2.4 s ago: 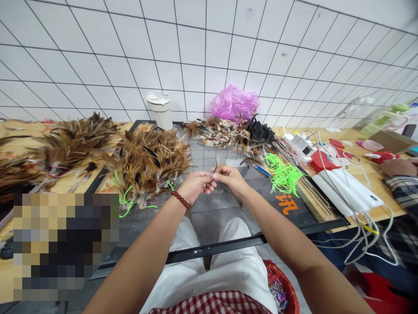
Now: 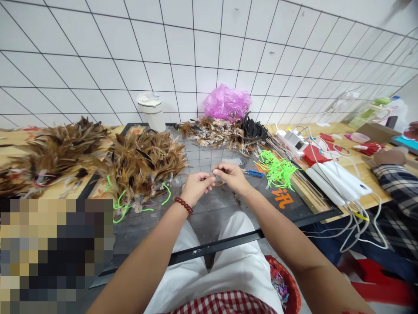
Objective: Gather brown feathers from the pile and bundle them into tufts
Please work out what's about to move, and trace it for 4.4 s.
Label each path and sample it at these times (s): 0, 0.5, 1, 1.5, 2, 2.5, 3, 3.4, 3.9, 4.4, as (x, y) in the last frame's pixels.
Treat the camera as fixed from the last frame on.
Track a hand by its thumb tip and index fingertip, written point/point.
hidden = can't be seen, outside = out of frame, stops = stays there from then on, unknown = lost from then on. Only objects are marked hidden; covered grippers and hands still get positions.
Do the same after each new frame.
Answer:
small brown feather tuft: (214, 172) (199, 160) (196, 155) (200, 157) (201, 159) (204, 160) (206, 163) (206, 160) (203, 157) (201, 158)
left hand: (217, 177)/(215, 180) (206, 166)/(204, 169) (204, 165)/(203, 167) (207, 166)/(208, 168) (207, 169)/(208, 169) (209, 168)/(208, 170) (214, 173)/(211, 177) (213, 170)/(210, 174) (211, 167)/(208, 173) (209, 165)/(208, 170)
right hand: (213, 171)/(214, 172) (225, 168)/(224, 168) (233, 141)/(232, 142) (216, 157)/(218, 157) (209, 162)/(212, 163) (208, 165)/(210, 167) (209, 165)/(210, 167) (231, 147)/(230, 147) (227, 139)/(225, 140) (210, 162)/(209, 162)

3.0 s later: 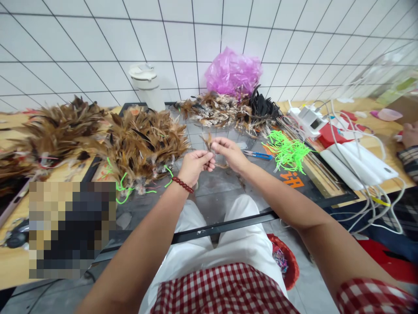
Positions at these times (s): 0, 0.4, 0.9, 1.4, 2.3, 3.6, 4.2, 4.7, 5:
small brown feather tuft: (208, 143) (208, 140) (205, 137) (203, 138) (210, 143) (217, 143) (190, 137) (197, 139) (203, 141)
left hand: (216, 154)/(214, 158) (216, 151)/(213, 155) (213, 148)/(211, 154) (211, 146)/(210, 151) (217, 152)/(215, 154) (217, 153)/(219, 158) (202, 142)/(201, 147) (208, 147)/(208, 149) (211, 149)/(213, 150)
right hand: (211, 145)/(212, 148) (236, 127)/(235, 127) (232, 116)/(230, 118) (212, 142)/(212, 142) (218, 145)/(210, 145) (213, 147)/(217, 152) (221, 159)/(226, 157) (213, 140)/(214, 145) (210, 144)/(211, 147)

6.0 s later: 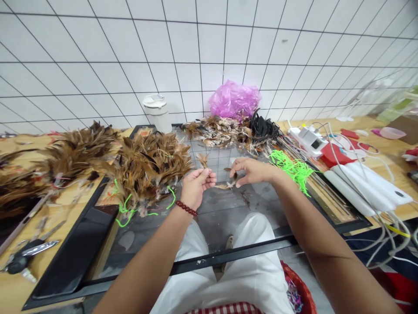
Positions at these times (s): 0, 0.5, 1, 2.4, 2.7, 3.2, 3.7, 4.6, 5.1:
small brown feather tuft: (203, 161) (212, 167) (196, 161) stops
left hand: (211, 169)/(211, 172) (219, 176)/(218, 179) (206, 166)/(205, 169) (204, 164)/(204, 169) stops
right hand: (237, 185)/(231, 180) (227, 176)/(225, 179) (231, 183)/(225, 178) (228, 145)/(225, 144) (227, 145)/(225, 145) (226, 159)/(224, 151) (212, 141)/(214, 141) (227, 154)/(226, 153) (217, 144)/(211, 138)

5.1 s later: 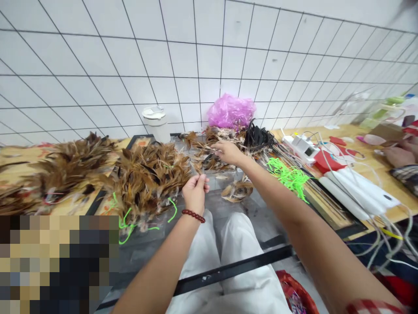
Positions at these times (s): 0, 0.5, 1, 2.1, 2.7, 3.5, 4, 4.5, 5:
right hand: (217, 153)/(211, 148) (227, 154)/(226, 150) (222, 158)/(217, 158) (250, 172)/(244, 170) (220, 159)/(215, 160) (214, 158)/(211, 159) (210, 158)/(206, 158) (207, 171)/(216, 171) (208, 170)/(209, 168)

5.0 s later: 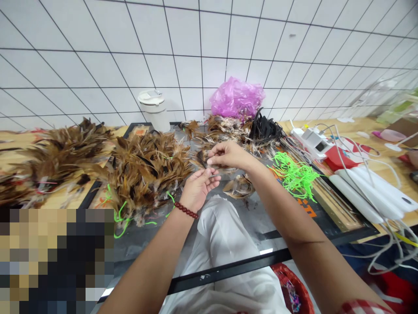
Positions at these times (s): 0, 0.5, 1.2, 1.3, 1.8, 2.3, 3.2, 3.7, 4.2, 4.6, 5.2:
small brown feather tuft: (203, 160) (207, 157) (213, 160) (211, 158) (204, 160) (187, 161) (185, 161) (190, 161) (192, 160) (190, 159) (225, 166)
left hand: (213, 169)/(214, 171) (213, 169)/(212, 171) (218, 171)/(220, 172) (218, 172)/(219, 173) (208, 167)/(209, 168) (197, 166)/(197, 168) (194, 165)/(194, 168) (199, 167)/(199, 169) (203, 167)/(202, 167) (200, 167)/(199, 170) (228, 181)/(226, 187)
right hand: (209, 164)/(210, 161) (211, 180)/(208, 168) (212, 164)/(224, 162) (211, 165)/(222, 164) (208, 169)/(194, 150) (203, 163)/(210, 161) (206, 177)/(208, 175) (200, 157)/(204, 162) (199, 159)/(200, 165) (214, 178)/(215, 181) (238, 178)/(229, 176)

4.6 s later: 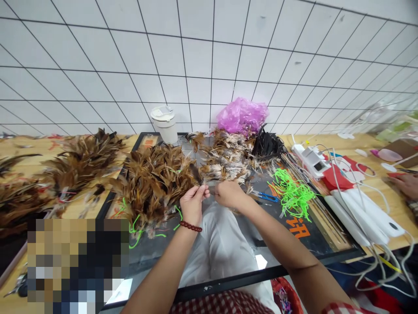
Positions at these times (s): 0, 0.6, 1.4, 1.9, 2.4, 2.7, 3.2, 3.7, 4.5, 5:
small brown feather tuft: (198, 178) (231, 190) (233, 195) (224, 184) (233, 196) (233, 198) (214, 185) (202, 181) (218, 185) (213, 185)
left hand: (207, 186)/(205, 188) (233, 205)/(231, 208) (235, 202)/(236, 206) (230, 198)/(231, 199) (240, 210)/(239, 214) (234, 204)/(236, 210) (220, 190)/(221, 193) (210, 186)/(211, 190) (221, 192)/(221, 195) (219, 192)/(219, 194)
right hand: (219, 194)/(219, 197) (242, 203)/(234, 198) (229, 196)/(236, 203) (226, 207)/(225, 184) (232, 202)/(233, 206) (231, 199)/(239, 207) (237, 191)/(234, 189) (226, 167)/(222, 168) (219, 188)/(221, 185) (219, 203)/(218, 177)

